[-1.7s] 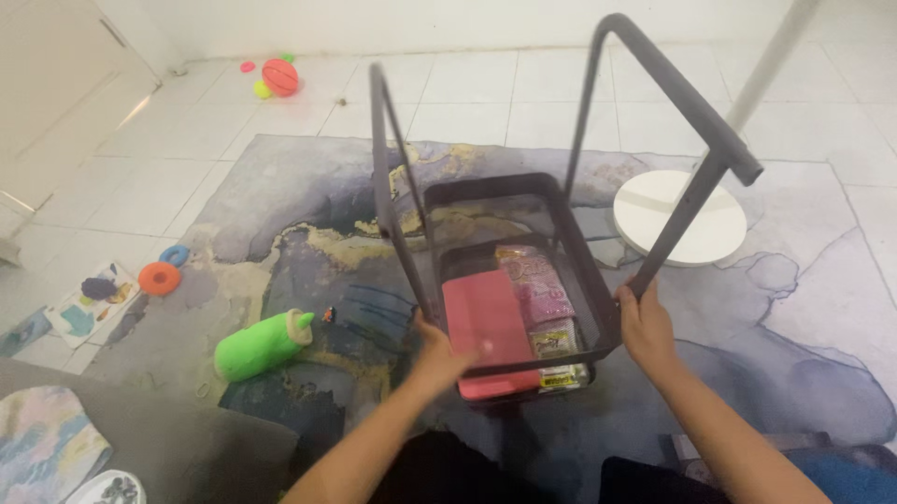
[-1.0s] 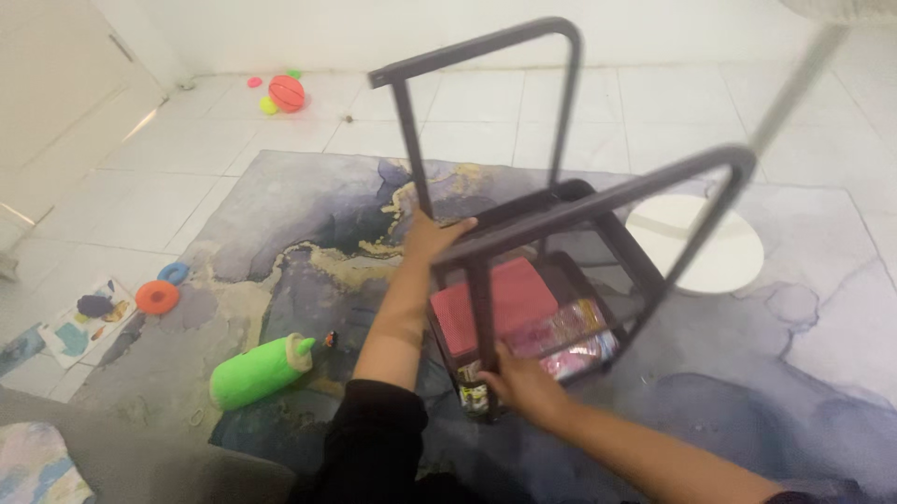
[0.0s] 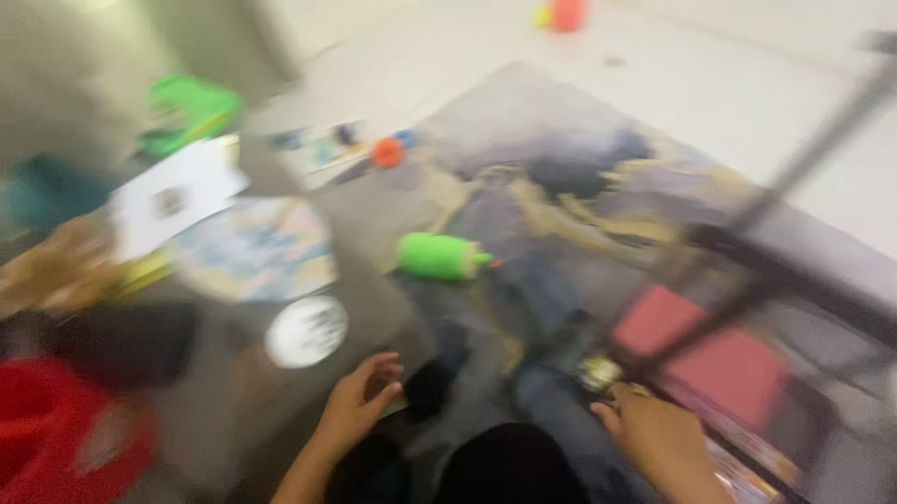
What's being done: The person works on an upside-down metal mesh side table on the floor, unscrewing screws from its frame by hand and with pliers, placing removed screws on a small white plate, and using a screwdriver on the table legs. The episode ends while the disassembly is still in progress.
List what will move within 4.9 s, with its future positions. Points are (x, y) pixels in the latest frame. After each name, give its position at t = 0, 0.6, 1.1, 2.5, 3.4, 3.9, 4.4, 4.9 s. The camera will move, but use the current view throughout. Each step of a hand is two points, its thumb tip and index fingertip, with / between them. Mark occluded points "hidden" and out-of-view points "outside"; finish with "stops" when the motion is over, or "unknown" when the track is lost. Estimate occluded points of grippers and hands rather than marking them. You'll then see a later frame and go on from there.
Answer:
left hand: (403, 387)/(401, 354) (349, 378)/(321, 363) (363, 382)/(337, 364) (356, 380)/(337, 356) (359, 380)/(339, 357) (361, 382)/(343, 359) (360, 395)/(352, 379) (521, 401)/(521, 387)
right hand: (596, 408)/(614, 394) (376, 318)/(370, 308) (346, 314)/(344, 313) (367, 317)/(365, 310) (367, 312)/(363, 308) (354, 317)/(358, 311) (509, 352)/(512, 359) (756, 386)/(748, 377)

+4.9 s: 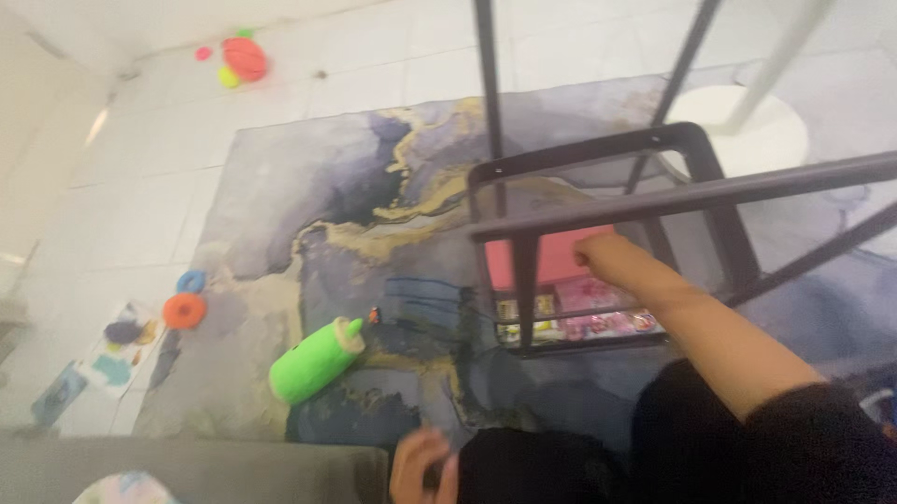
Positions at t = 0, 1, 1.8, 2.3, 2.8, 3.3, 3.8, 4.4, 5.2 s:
left hand: (452, 450)/(441, 439) (494, 341)/(507, 326) (506, 329)/(517, 323) (515, 334)/(516, 321) (515, 325)/(521, 316) (503, 331)/(516, 320) (524, 342)/(523, 324) (524, 347)/(524, 328) (526, 345)/(519, 319)
right hand: (591, 262)/(583, 260) (580, 296)/(571, 286) (531, 349)/(532, 343) (527, 345)/(530, 339) (528, 343)/(537, 332) (519, 341)/(544, 345) (520, 341)/(547, 342) (575, 293)/(583, 291) (521, 321)/(517, 317)

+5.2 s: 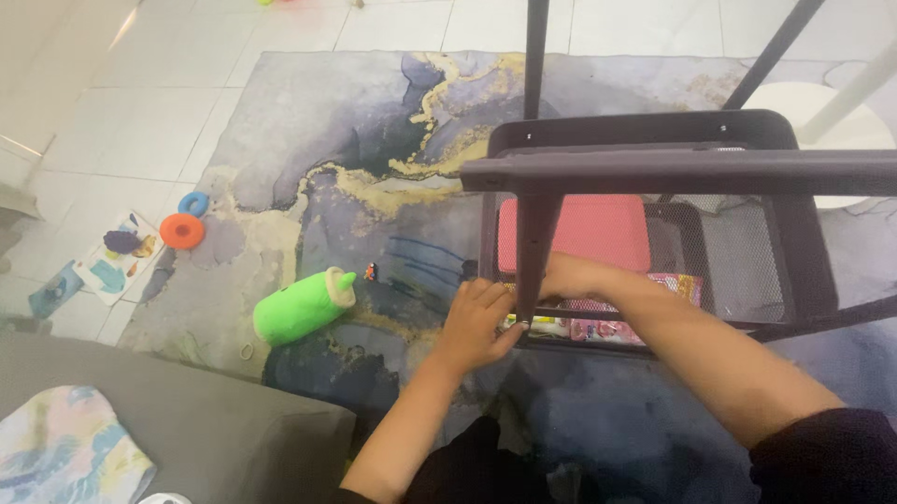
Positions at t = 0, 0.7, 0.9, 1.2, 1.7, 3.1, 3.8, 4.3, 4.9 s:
right hand: (523, 302)/(520, 297) (530, 298)/(526, 296) (527, 303)/(527, 304) (524, 305)/(528, 308) (518, 307)/(529, 308) (514, 304)/(524, 307) (515, 305)/(517, 309) (559, 294)/(546, 274) (649, 296)/(659, 271)

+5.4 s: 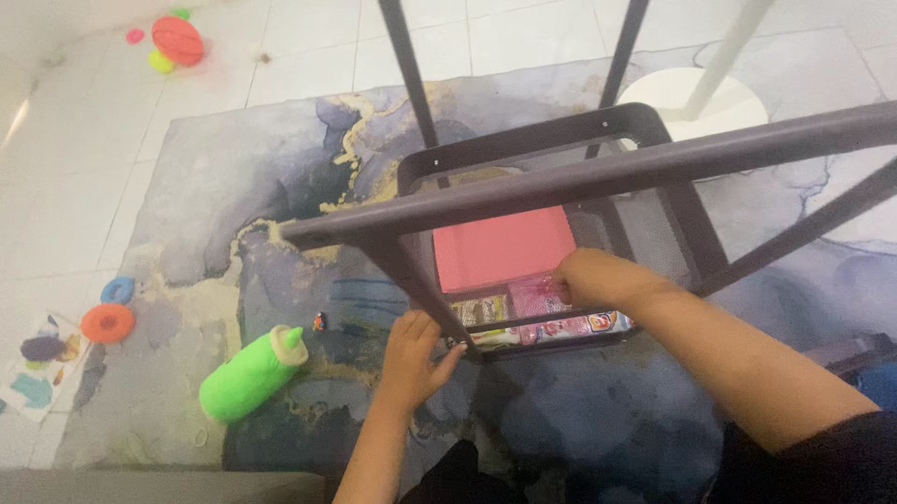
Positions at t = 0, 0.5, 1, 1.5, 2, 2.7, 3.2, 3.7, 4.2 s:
dark metal mesh side table: (558, 227) (558, 227) (558, 227) (548, 228) (552, 226) (543, 226) stops
small silver screw: hidden (587, 311) (759, 294) (661, 330) (660, 326) (657, 324) (658, 323) (656, 323) (666, 324)
left hand: (462, 347)/(449, 324) (544, 370)/(547, 361) (650, 305)/(644, 280) (651, 312)/(658, 303) (667, 312)/(670, 296) (653, 311)/(661, 301) (654, 309)/(663, 298) (654, 310)/(657, 302) (666, 320)/(668, 302)
right hand: (576, 300)/(572, 297) (592, 317)/(594, 305) (758, 310)/(770, 302) (669, 339)/(684, 333) (665, 329)/(693, 330) (660, 326)/(674, 314) (661, 326)/(671, 311) (660, 332)/(675, 317) (668, 330)/(682, 312)

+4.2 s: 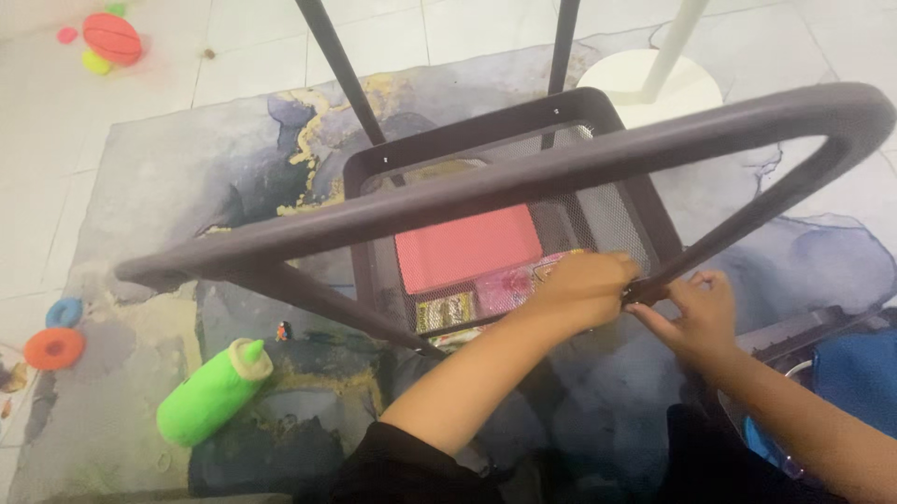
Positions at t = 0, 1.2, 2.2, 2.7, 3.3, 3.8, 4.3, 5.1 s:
dark metal mesh side table: (505, 217) (506, 226) (553, 194) (537, 197) (510, 222) (510, 222) (498, 220) (508, 217)
left hand: (629, 305)/(630, 286) (633, 307)/(629, 290) (640, 309)/(639, 299) (652, 311)/(640, 288) (522, 200)/(571, 203) (618, 324)/(604, 288) (629, 323)/(615, 306) (636, 317)/(621, 298)
right hand: (633, 313)/(646, 294) (621, 321)/(642, 311) (624, 310)/(669, 287) (632, 318)/(650, 281) (604, 262)/(588, 244) (627, 267)/(617, 260) (614, 300)/(608, 291) (632, 302)/(637, 284)

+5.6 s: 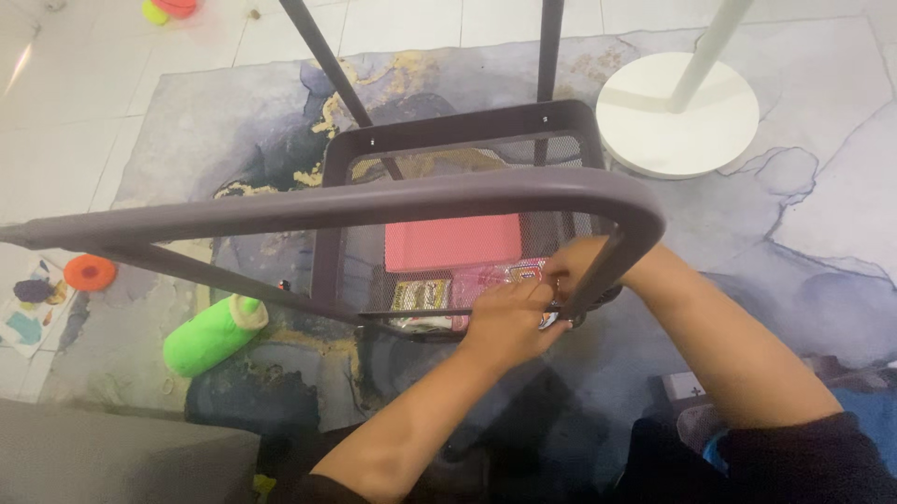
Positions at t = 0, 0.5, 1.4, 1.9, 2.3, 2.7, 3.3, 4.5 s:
right hand: (563, 310)/(552, 296) (557, 306)/(551, 294) (565, 313)/(557, 296) (569, 317)/(564, 301) (574, 322)/(580, 312) (564, 323)/(572, 308) (565, 315)/(575, 305) (567, 316)/(580, 307)

